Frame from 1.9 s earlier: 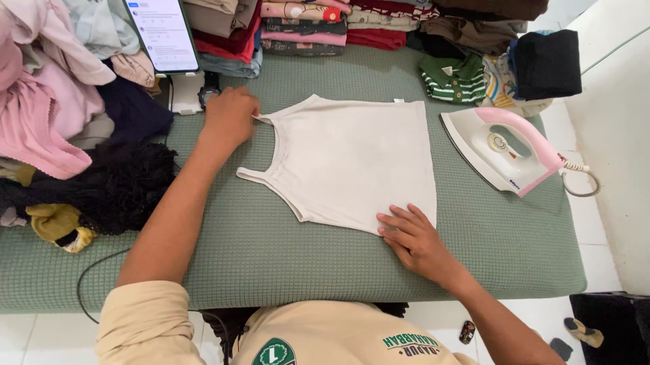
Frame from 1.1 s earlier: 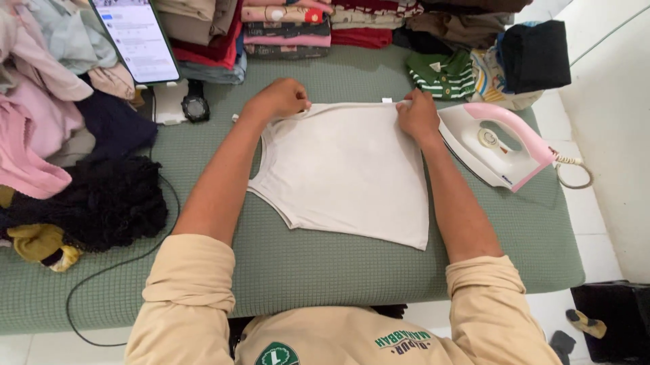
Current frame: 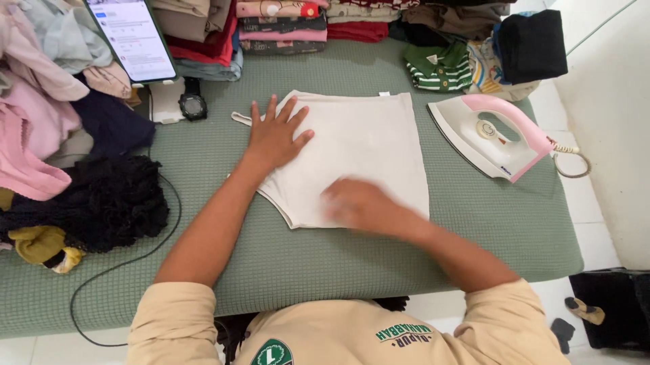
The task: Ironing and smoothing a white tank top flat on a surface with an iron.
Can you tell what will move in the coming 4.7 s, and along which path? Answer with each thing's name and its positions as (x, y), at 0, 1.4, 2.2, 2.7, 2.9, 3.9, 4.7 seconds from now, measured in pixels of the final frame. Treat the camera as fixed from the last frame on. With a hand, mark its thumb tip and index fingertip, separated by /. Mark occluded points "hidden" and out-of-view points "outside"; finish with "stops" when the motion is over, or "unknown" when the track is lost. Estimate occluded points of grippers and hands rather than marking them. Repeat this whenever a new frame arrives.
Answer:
pink and white iron: (491, 136) (372, 135) (376, 117) (381, 130) (385, 126) (383, 122) (371, 118)
left hand: (311, 135)/(305, 107) (284, 124)/(270, 105) (283, 125)/(271, 105) (282, 124)/(271, 107) (282, 125)/(271, 106) (285, 129)/(273, 107) (275, 125)/(272, 107)
right hand: (330, 213)/(327, 194) (335, 147)/(352, 117) (342, 129)/(363, 101) (344, 144)/(361, 111) (346, 135)/(367, 107) (347, 135)/(369, 109) (335, 131)/(356, 103)

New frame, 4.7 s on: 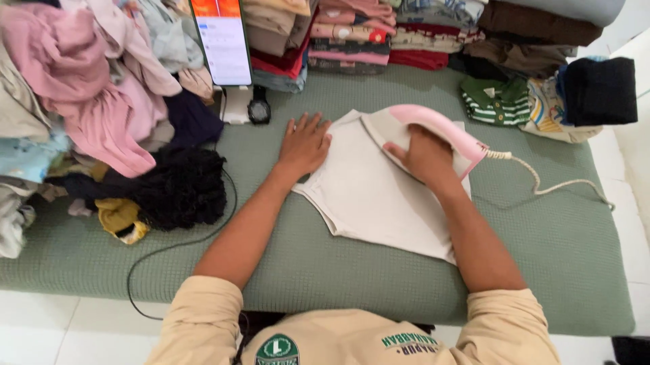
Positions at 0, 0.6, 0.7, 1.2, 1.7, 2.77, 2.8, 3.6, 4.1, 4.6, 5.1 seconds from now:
pink and white iron: (425, 142) (442, 144) (442, 144) (443, 144) (444, 145) (453, 163) (452, 165) (467, 174) (466, 149) (455, 173) (458, 153)
right hand: (385, 150)/(408, 126) (403, 148)/(428, 126) (402, 147)/(429, 124) (404, 148)/(428, 126) (405, 147)/(428, 124) (412, 164)/(438, 142) (412, 168)/(437, 146) (423, 174)/(452, 147) (427, 148)/(455, 126) (415, 178)/(436, 153) (419, 160)/(441, 133)

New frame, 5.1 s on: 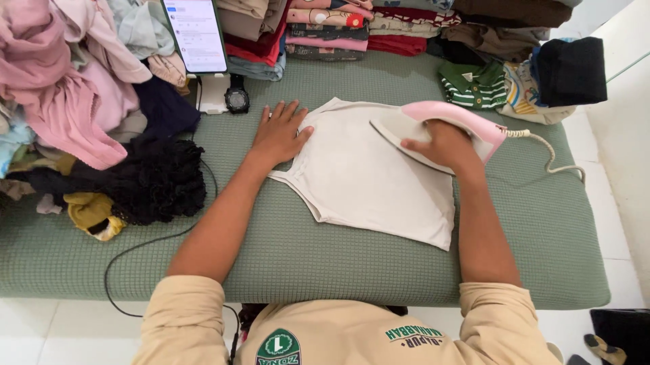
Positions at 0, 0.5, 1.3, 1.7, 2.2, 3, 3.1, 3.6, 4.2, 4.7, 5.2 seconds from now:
pink and white iron: (440, 135) (384, 162) (392, 161) (414, 140) (411, 151) (441, 136) (439, 139) (392, 163) (457, 147) (462, 128) (433, 134)
left hand: (310, 130)/(304, 109) (307, 129)/(306, 109) (309, 130)/(307, 110) (310, 130)/(307, 110) (309, 129)/(307, 110) (308, 129)/(308, 111) (308, 129)/(308, 110) (309, 130)/(308, 111) (311, 129)/(308, 109) (342, 105)/(340, 102) (339, 95)/(328, 97)
right hand: (403, 143)/(423, 115) (353, 185)/(365, 157) (365, 181)/(377, 156) (382, 161)/(397, 138) (377, 167)/(391, 143) (404, 145)/(425, 123) (402, 150)/(422, 126) (362, 176)/(374, 155) (420, 150)/(443, 127) (425, 124)/(456, 102) (398, 144)/(412, 121)

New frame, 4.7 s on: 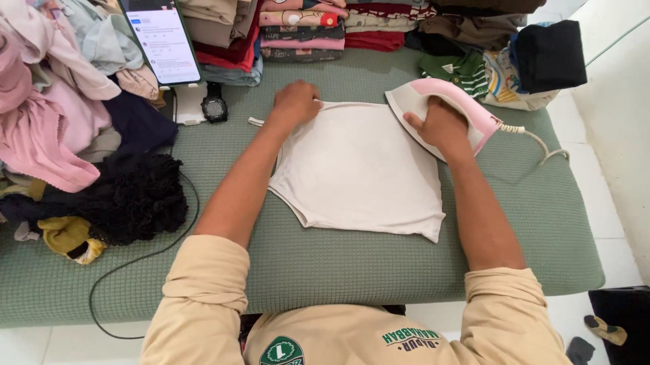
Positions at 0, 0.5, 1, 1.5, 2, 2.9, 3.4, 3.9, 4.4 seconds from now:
pink and white iron: (443, 119) (413, 127) (385, 114) (412, 118) (412, 118) (411, 120) (432, 214) (347, 200) (432, 133)
left hand: (320, 105)/(318, 101) (315, 94)/(305, 97) (304, 85)/(301, 88) (292, 127)/(292, 104) (282, 140)/(281, 121) (273, 136)/(280, 125) stops
right hand: (405, 117)/(434, 93) (378, 140)/(391, 115) (357, 127)/(372, 105) (415, 194)/(428, 176) (440, 241)/(440, 235) (381, 142)/(401, 103) (401, 236)/(413, 193) (325, 230)/(330, 189) (391, 150)/(414, 123)

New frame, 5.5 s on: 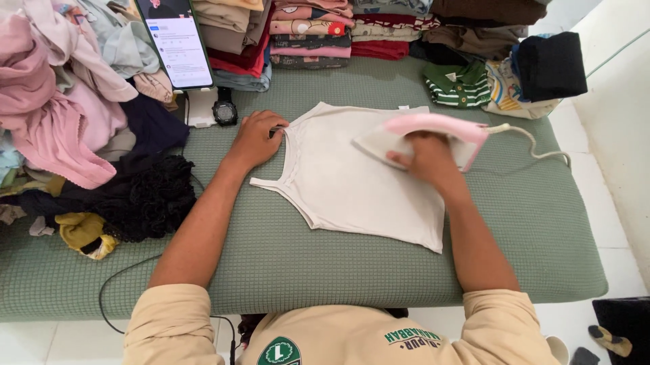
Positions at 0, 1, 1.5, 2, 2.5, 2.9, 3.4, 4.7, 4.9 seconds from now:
pink and white iron: (422, 142) (412, 142) (391, 123) (412, 129) (404, 127) (434, 136) (432, 124) (404, 117) (399, 116)
left hand: (281, 132)/(286, 127) (281, 131)/(287, 129) (285, 132)/(286, 129) (285, 131)/(286, 127) (289, 130)/(289, 125) (326, 134)/(331, 116) (326, 136)/(325, 113) (312, 130)/(306, 105) (313, 132)/(304, 106)
right hand: (388, 157)/(404, 135) (381, 161)/(397, 133) (361, 144)/(376, 113) (377, 145)/(393, 118) (370, 144)/(387, 114) (395, 147)/(418, 120) (392, 124)/(422, 100) (367, 128)/(390, 104) (364, 127)/(385, 99)

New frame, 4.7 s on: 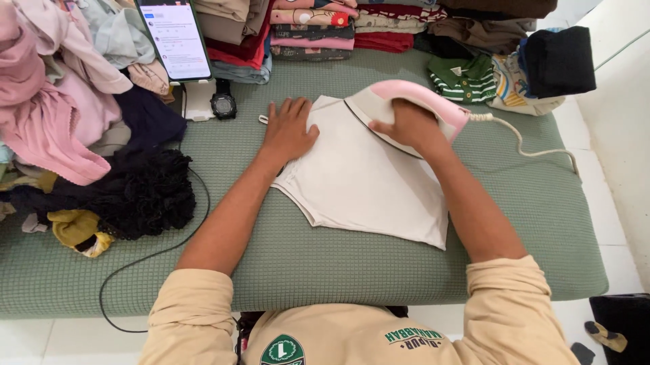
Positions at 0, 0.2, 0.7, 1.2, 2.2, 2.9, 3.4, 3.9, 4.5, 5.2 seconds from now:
pink and white iron: (408, 118) (403, 116) (376, 110) (388, 129) (375, 101) (424, 117) (372, 200) (470, 185) (394, 197) (384, 179)
left hand: (314, 128)/(308, 102) (315, 130)/(306, 103) (313, 136)/(293, 103) (312, 137)/(296, 108) stops
right hand: (371, 128)/(394, 103) (367, 126)/(389, 99) (342, 123)/(361, 94) (354, 144)/(372, 113) (342, 116)/(364, 91) (384, 123)/(410, 95) (342, 228)/(348, 187) (424, 186)/(453, 164) (354, 208)/(374, 176) (346, 195)/(363, 162)

